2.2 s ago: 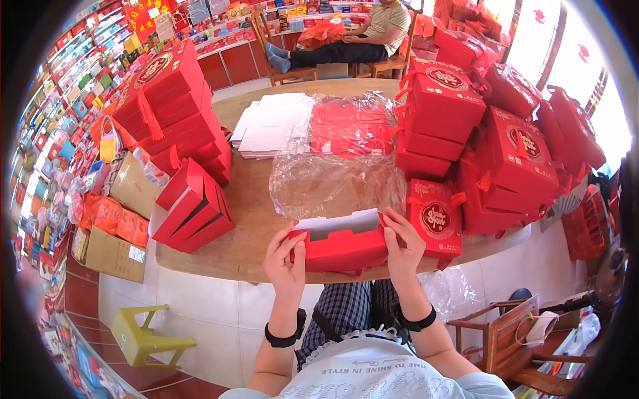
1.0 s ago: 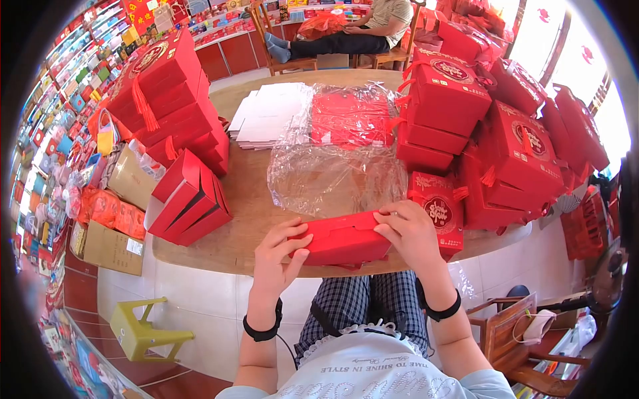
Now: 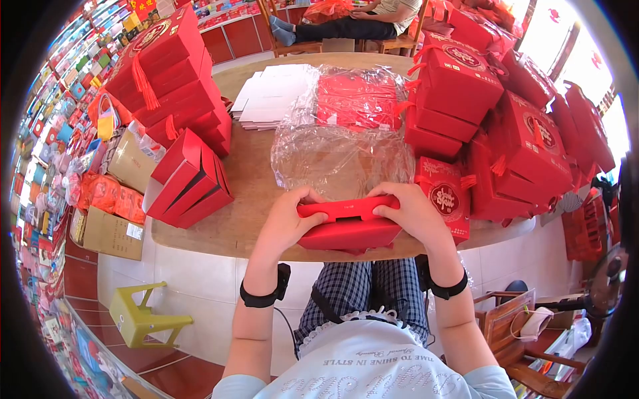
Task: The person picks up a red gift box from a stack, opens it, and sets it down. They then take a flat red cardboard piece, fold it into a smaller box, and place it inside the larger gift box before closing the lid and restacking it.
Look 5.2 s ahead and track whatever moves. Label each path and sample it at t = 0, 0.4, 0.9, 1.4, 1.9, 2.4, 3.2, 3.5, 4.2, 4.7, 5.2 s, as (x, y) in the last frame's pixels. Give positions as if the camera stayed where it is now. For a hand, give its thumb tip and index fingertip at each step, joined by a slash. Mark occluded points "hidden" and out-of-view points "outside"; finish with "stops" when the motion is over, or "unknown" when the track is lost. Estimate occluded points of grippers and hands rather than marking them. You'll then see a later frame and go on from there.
red gift box sleeve with ribbon handles: (348, 223) (351, 224) (346, 219) (345, 230) (348, 230) (353, 231) (374, 224) (375, 226) (367, 235) (401, 266) (346, 235)
left hand: (323, 218)/(321, 207) (322, 215)/(320, 204) (312, 215)/(309, 181) (338, 247)/(317, 194) (321, 223)/(323, 204) (316, 211)/(325, 193) (381, 237)/(394, 211) (377, 243)/(398, 221) (324, 227)/(325, 204) (364, 256)/(368, 232) (314, 253)/(298, 212)
right hand: (378, 210)/(373, 199) (380, 210)/(375, 199) (386, 206)/(377, 184) (353, 215)/(354, 197) (341, 223)/(340, 208) (342, 219)/(334, 203) (415, 210)/(404, 185) (413, 216)/(403, 187) (418, 254)/(416, 238) (398, 268)/(380, 248) (384, 259)/(375, 242)

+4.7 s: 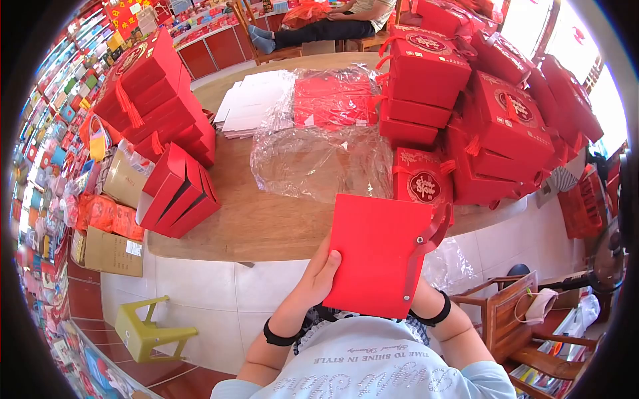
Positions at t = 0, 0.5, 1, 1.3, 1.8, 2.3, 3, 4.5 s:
red gift box sleeve with ribbon handles: (377, 255) (320, 228) (208, 280) (165, 296) hidden hidden (270, 246) (327, 241)
red inner tray with white lining: (163, 184) (163, 184) (163, 184) (161, 186) (175, 170) (329, 207) (390, 199) (397, 196)
left hand: (338, 248)/(343, 225) (289, 248)/(275, 211) (172, 291)/(175, 276) (146, 310)/(140, 299) unknown
right hand: (373, 256)/(354, 239) (361, 250)/(351, 234) (278, 206)/(269, 191) (171, 197)/(161, 185) (185, 203)/(189, 196) (326, 235)/(332, 227) (442, 207)/(444, 205) (447, 189)/(446, 178)

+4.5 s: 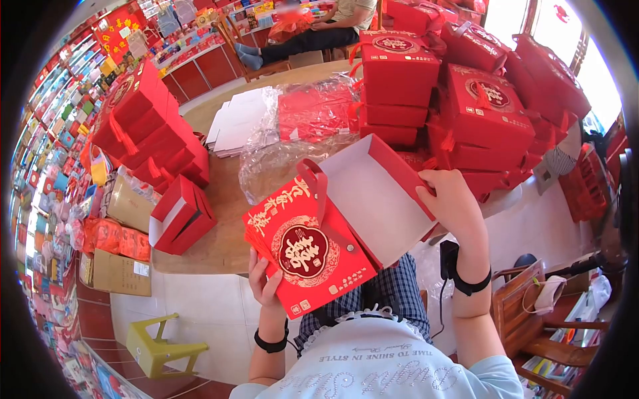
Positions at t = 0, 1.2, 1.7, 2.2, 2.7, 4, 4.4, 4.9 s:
red gift box sleeve with ribbon handles: (308, 247) (288, 210) (278, 188) stops
red gift box with gold emblem: (551, 76) (551, 76) (551, 76) (551, 76) (551, 76) (571, 57) (573, 58) (551, 73)
left hand: (295, 270)/(279, 272) (262, 242)/(266, 218) (416, 13)/(415, 10) (461, 24)/(453, 25) (455, 24)/(448, 23) (570, 51)/(552, 36) (576, 57)/(550, 27) (550, 53)/(537, 46)
right hand: (422, 187)/(421, 176) (525, 196)/(525, 168) (477, 49)/(484, 45) (477, 55)/(488, 59) (474, 51)/(489, 60) unknown

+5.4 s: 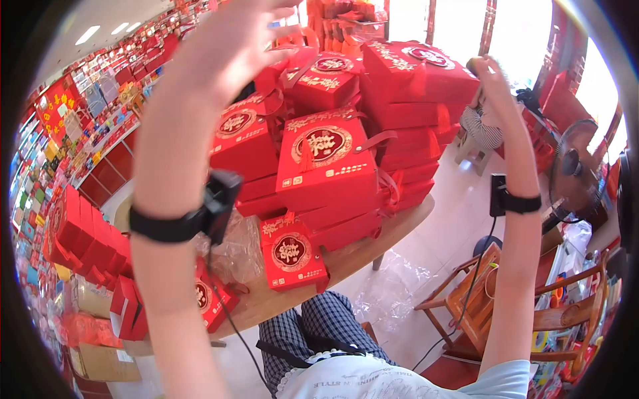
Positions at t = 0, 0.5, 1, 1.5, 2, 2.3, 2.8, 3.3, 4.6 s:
red gift box sleeve with ribbon handles: (210, 297) (210, 297) (210, 297) (205, 292) (206, 297) (265, 266) (283, 244) stops
red cardboard box sleeve blank: (200, 197) (200, 197) (200, 197) (200, 197) (200, 197) (200, 197) (200, 197) (200, 197) (187, 208)
red gift box with gold emblem: (292, 252) (288, 252) (283, 252) (274, 255) (274, 255) hidden hidden hidden hidden
left hand: outside/(290, 3) (276, 287)/(266, 270) (281, 294)/(267, 273) (196, 317)/(173, 303) (198, 332)/(182, 318) (237, 324)/(216, 293) (265, 287)/(250, 261) (199, 282)/(203, 275) (185, 228)/(181, 228)
right hand: (477, 65)/(484, 59) (317, 293)/(318, 271) (315, 275)/(320, 261) (253, 318)/(247, 300) (215, 319)/(209, 293) (267, 301)/(275, 271) (288, 283)/(301, 246) (236, 308)/(226, 282) (205, 245)/(222, 214)

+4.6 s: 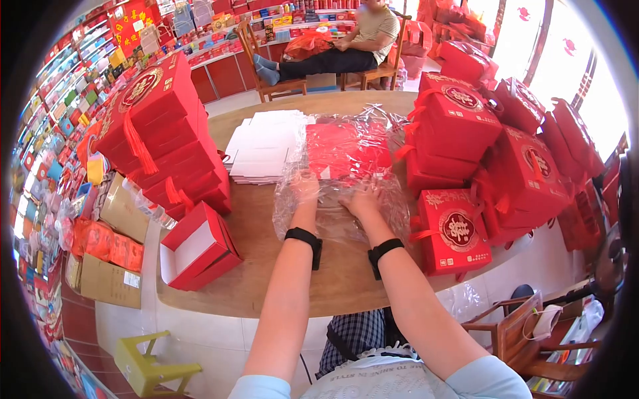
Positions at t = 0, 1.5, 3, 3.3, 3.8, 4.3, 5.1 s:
red cardboard box sleeve blank: (346, 152) (372, 317) (391, 360) (385, 364) (380, 369) (384, 365) (373, 324)
left hand: (314, 172)/(308, 171) (313, 342)/(289, 309) (371, 371)/(390, 336) (359, 377)/(386, 341) (352, 383)/(382, 347) (356, 374)/(375, 334) (341, 338)/(335, 314)
right hand: (338, 200)/(370, 174) (406, 325)/(392, 303) (424, 354)/(409, 356) (425, 362)/(409, 364) (421, 370)/(410, 371) (421, 367)/(415, 362) (413, 320)/(422, 274)

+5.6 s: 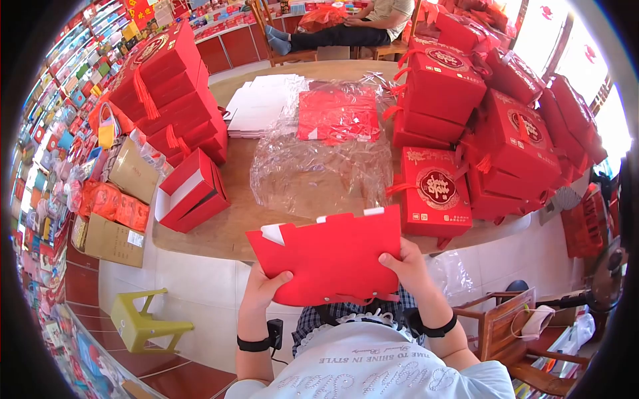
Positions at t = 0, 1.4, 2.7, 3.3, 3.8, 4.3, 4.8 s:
red cardboard box sleeve blank: (329, 259) (314, 225) (321, 227) (323, 228) (319, 229) (318, 230) (314, 233)
left hand: (290, 272)/(287, 252) (263, 223)/(263, 203) (276, 224)/(273, 214) (284, 228)/(280, 220) (290, 222)/(288, 208) (285, 225)/(291, 212) (286, 232)/(286, 209)
right hand: (378, 258)/(374, 243) (362, 215)/(363, 189) (363, 206)/(361, 199) (353, 216)/(359, 208) (347, 212)/(346, 197) (346, 210)/(344, 199) (333, 216)/(332, 205)

